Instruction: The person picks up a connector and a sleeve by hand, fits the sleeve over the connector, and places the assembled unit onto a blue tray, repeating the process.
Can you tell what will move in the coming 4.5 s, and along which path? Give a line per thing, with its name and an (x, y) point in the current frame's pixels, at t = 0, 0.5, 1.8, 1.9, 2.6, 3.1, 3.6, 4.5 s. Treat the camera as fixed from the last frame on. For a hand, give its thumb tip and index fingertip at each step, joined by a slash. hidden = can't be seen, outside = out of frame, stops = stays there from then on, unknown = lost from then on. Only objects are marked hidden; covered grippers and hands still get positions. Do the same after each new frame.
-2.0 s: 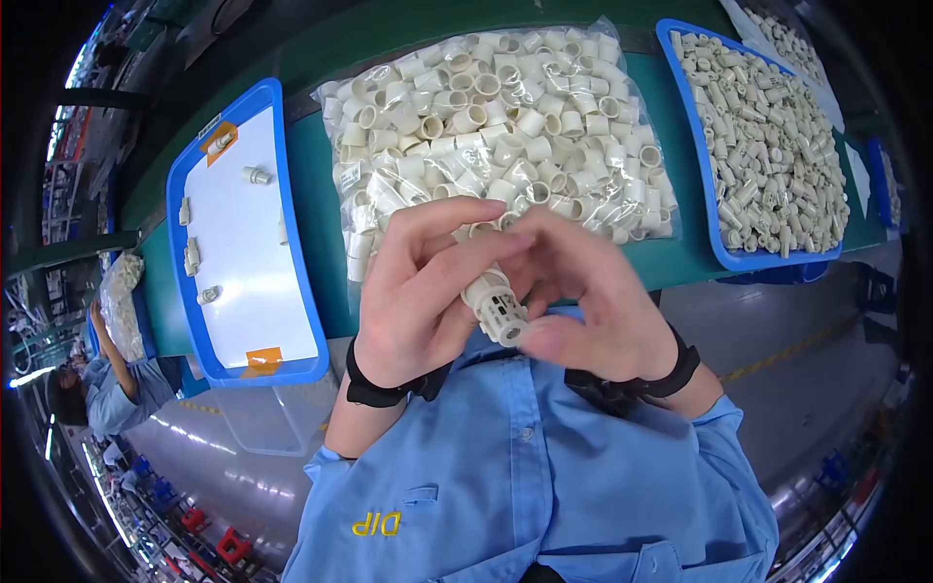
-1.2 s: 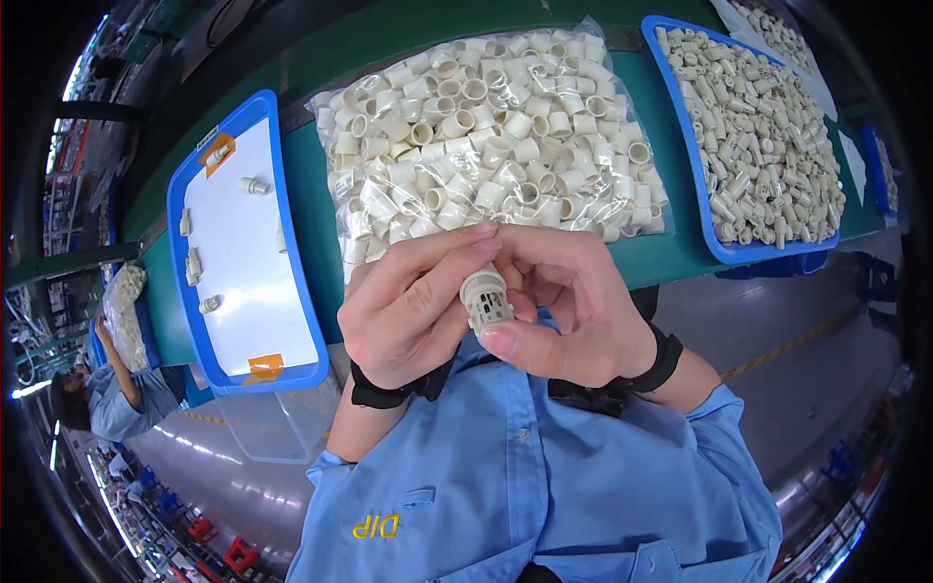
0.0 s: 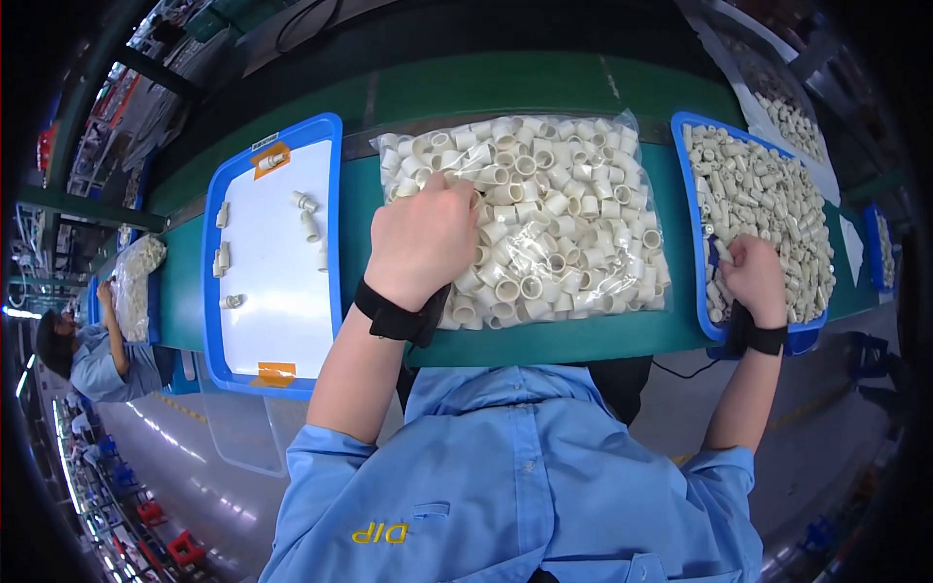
cream plastic connector: (723, 251) (735, 248) (525, 353) (528, 355) (532, 349) (536, 351) (514, 358) (518, 356)
white plastic sleeve: hidden (465, 186) (502, 315) (500, 315) (504, 320) (506, 323) (507, 327) (519, 336)
left hand: (467, 216)/(464, 208) (466, 207)/(462, 201) (499, 323)/(528, 289) (499, 324)/(527, 289) (492, 323)/(531, 287) (501, 320)/(534, 278) (508, 322)/(520, 286) (511, 337)/(534, 303)
right hand: (727, 262)/(736, 256) (719, 253)/(727, 237) (534, 371)/(541, 345) (533, 371)/(544, 343) (522, 363)/(549, 332) (527, 345)/(555, 328) (510, 366)/(540, 336) (505, 398)/(506, 334)

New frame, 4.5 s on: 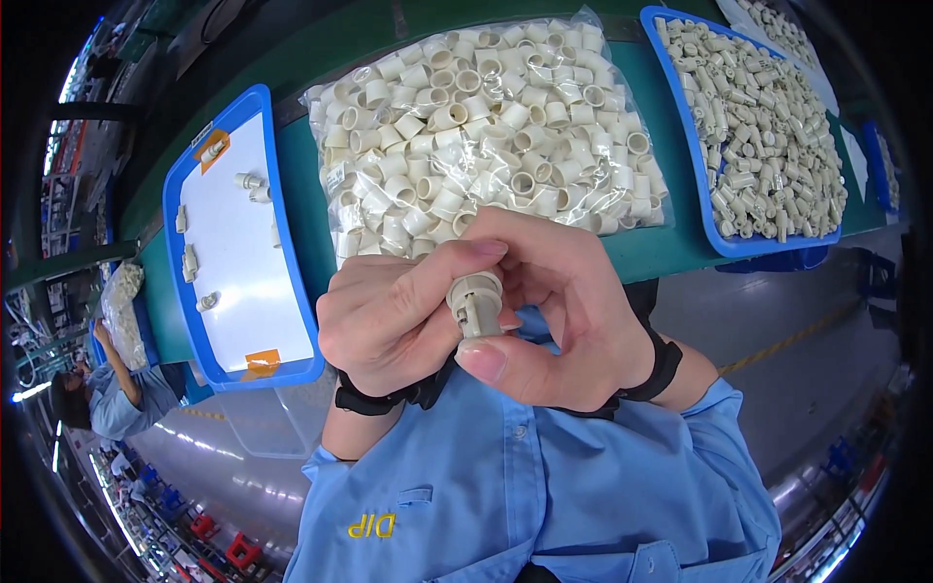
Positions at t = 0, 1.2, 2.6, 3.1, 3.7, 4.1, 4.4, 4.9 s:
cream plastic connector: (477, 312) (406, 325) (460, 314) (412, 341) (301, 206) (240, 118) stops
white plastic sleeve: (474, 286) (406, 295) (458, 277) (419, 318) (309, 202) (245, 127) stops
white plastic sleeve: hidden hidden hidden hidden hidden hidden (430, 127) (405, 200)
left hand: (470, 286)/(484, 240) (432, 312)/(378, 257) (462, 292)/(438, 239) (471, 317)/(449, 268) (293, 203)/(274, 188) (419, 150)/(421, 125) (433, 150)/(429, 133) (435, 209)/(409, 177)
right hand: (465, 370)/(457, 286) (720, 148)/(732, 153) (445, 372)/(444, 270) (453, 369)/(453, 303) (722, 162)/(735, 167) (719, 158)/(731, 161) (723, 158)/(735, 162) (730, 180)/(729, 144)

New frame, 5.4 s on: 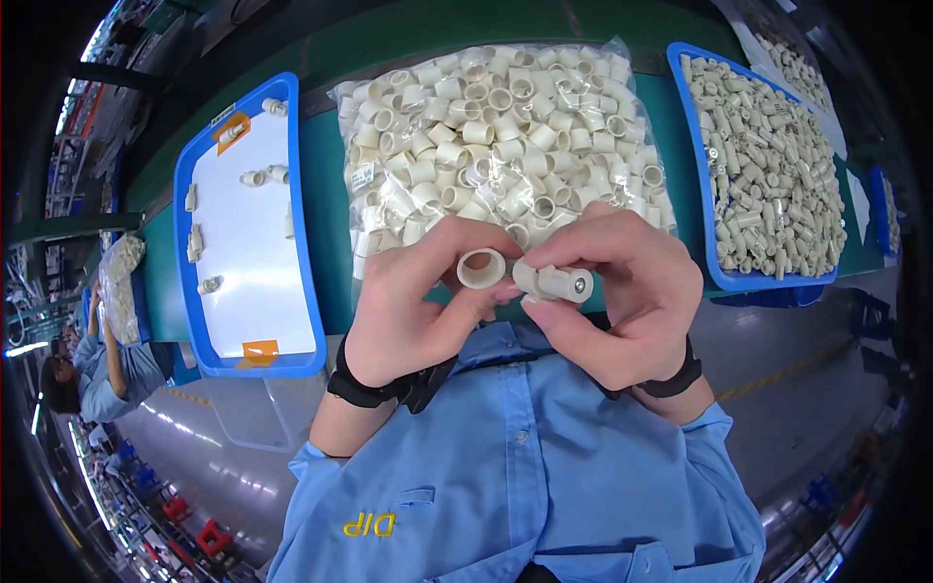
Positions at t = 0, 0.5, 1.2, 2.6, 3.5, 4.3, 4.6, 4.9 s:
cream plastic connector: (554, 283) (515, 292) (492, 308) (488, 308) (277, 231) stops
white plastic sleeve: (481, 268) (468, 275) (471, 282) (490, 289) (281, 246) stops
cream plastic connector: hidden hidden hidden hidden hidden (645, 256) (502, 301) (480, 305)
white plastic sleeve: hidden hidden hidden hidden hidden (533, 232) (452, 271) (428, 286)
left hand: (506, 291)/(504, 251) (493, 285)/(500, 243) (476, 292)/(499, 255) (497, 317)/(487, 253) (382, 194)/(384, 169) (484, 260)/(522, 214) (471, 276)/(498, 215) (478, 294)/(482, 252)
right hand: (539, 312)/(535, 260) (509, 318)/(518, 273) (490, 314)/(509, 280) (479, 351)/(462, 276) (750, 204)/(749, 193) (569, 279)/(598, 246) (509, 325)/(532, 295) (501, 335)/(521, 305)

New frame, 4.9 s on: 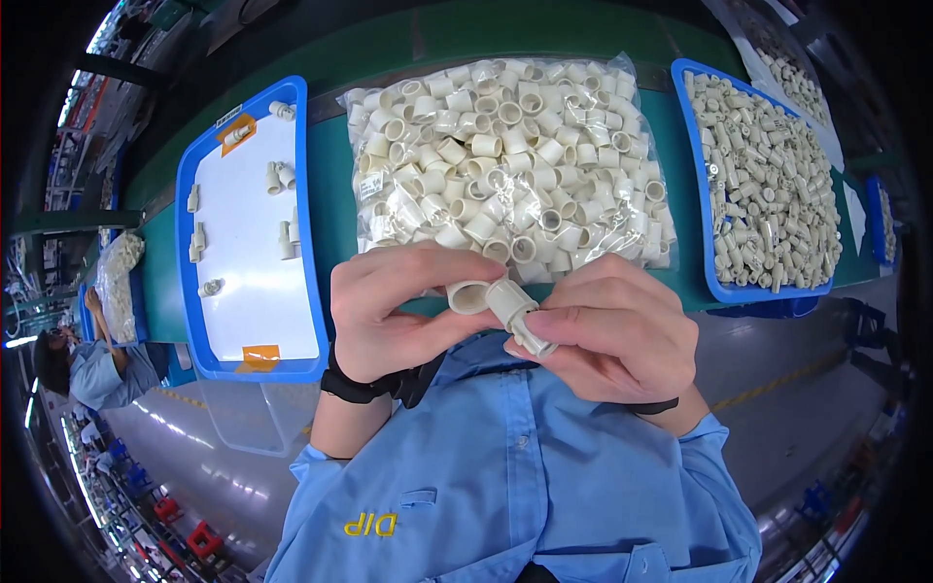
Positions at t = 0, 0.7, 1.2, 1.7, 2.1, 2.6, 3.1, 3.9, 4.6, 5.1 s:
cream plastic connector: (520, 316) (515, 321) (538, 329) (529, 345) (533, 340) (244, 237) (211, 208) stops
white plastic sleeve: (468, 297) (495, 300) (506, 305) (520, 324) (528, 318) (246, 252) (210, 217) stops
cream plastic connector: hidden hidden hidden hidden hidden hidden hidden (598, 306) (585, 311) (522, 310)
white plastic sleeve: hidden hidden hidden hidden hidden hidden (445, 153) (524, 299) (490, 276) (500, 282)
left hand: (490, 304)/(497, 263) (478, 297)/(517, 269) (493, 298)/(514, 274) (508, 319)/(523, 293) (491, 304)/(511, 276) (247, 249)/(255, 249) (437, 173)/(430, 163) (514, 291)/(510, 263) (516, 294)/(515, 252) (489, 287)/(525, 243)
right hand: (513, 344)/(537, 315) (505, 343)/(512, 330) (522, 323)/(512, 303) (494, 406)/(495, 319) (488, 391)/(499, 310) (699, 210)/(695, 195) (739, 216)/(742, 207) (574, 324)/(572, 274) (563, 321)/(568, 275) (545, 353)/(543, 311)

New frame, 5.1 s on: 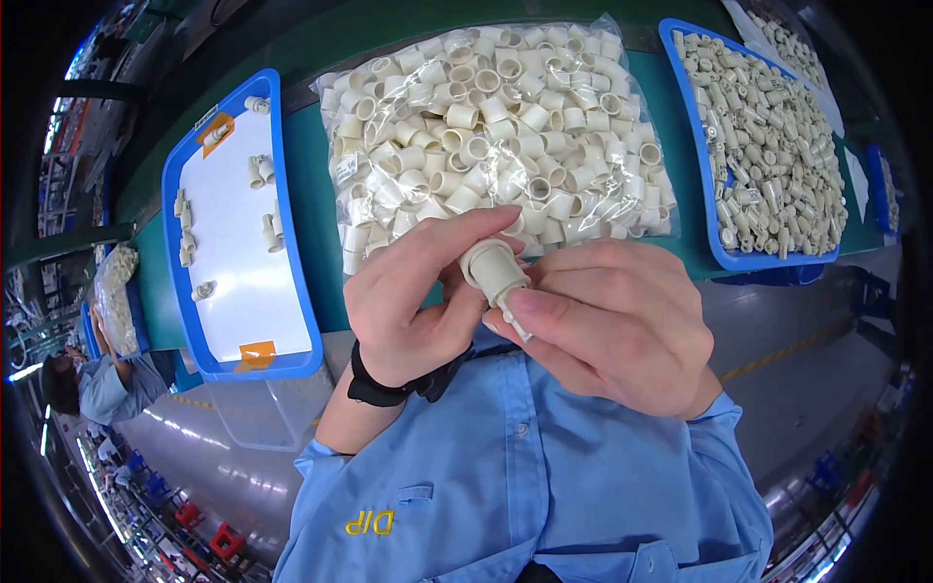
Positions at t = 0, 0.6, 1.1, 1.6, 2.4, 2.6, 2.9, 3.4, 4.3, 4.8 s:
cream plastic connector: (504, 289) (500, 289) (494, 286) (494, 299) (490, 316) (488, 321) (493, 321) (484, 273) (472, 300) (397, 332)
white plastic sleeve: (483, 259) (476, 255) (474, 254) (469, 263) (482, 284) (482, 286) (489, 292) (486, 260) (470, 266) (408, 317)
left hand: (474, 265)/(505, 214) (471, 254)/(496, 205) (471, 253)/(494, 203) (516, 272)/(484, 210) (492, 277)/(490, 233) (494, 299)/(491, 247) (488, 296)/(495, 252) (501, 278)/(506, 232) (518, 282)/(475, 231) (457, 302)/(441, 276)
right hand: (535, 334)/(525, 289) (494, 306)/(534, 278) (496, 297)/(529, 286) (476, 299)/(527, 292) (472, 387)/(478, 288) (474, 391)/(485, 298) (477, 385)/(488, 305) (470, 325)/(483, 274) (464, 355)/(491, 278) (525, 318)/(520, 272)

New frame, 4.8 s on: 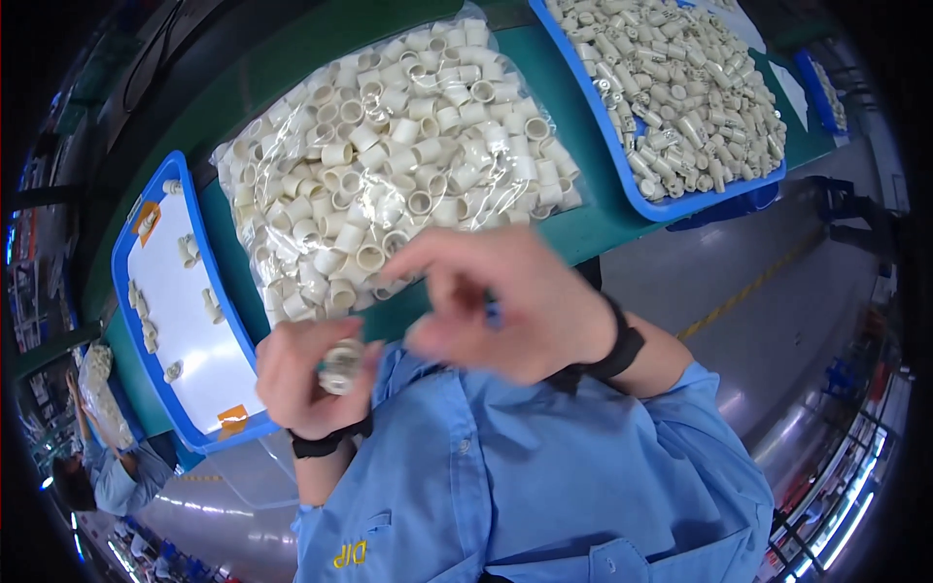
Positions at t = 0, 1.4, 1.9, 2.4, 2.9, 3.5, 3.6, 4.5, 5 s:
cream plastic connector: (338, 373) (134, 264) stops
white plastic sleeve: (345, 356) (132, 275) stops
cream plastic connector: hidden (625, 127) (483, 312) (420, 248) (374, 272) (379, 263) (383, 267) (402, 304) (403, 298)
white plastic sleeve: hidden (318, 176) (407, 322) (367, 271) (359, 256) (367, 253) (370, 253) (382, 277) (393, 280)
left hand: (365, 337)/(341, 318) (319, 191)/(319, 169) (426, 341)/(391, 294) (394, 284)/(389, 237) (368, 259)/(358, 202) (371, 255)/(365, 194) (369, 254)/(368, 192) (387, 273)/(383, 228) (386, 283)/(397, 236)
right hand: (424, 340)/(413, 294) (623, 128)/(613, 99) (471, 352)/(455, 297) (428, 266)/(404, 228) (405, 284)/(367, 259) (411, 284)/(387, 239) (401, 291)/(386, 248) (418, 332)/(399, 219) (388, 350)/(386, 281)

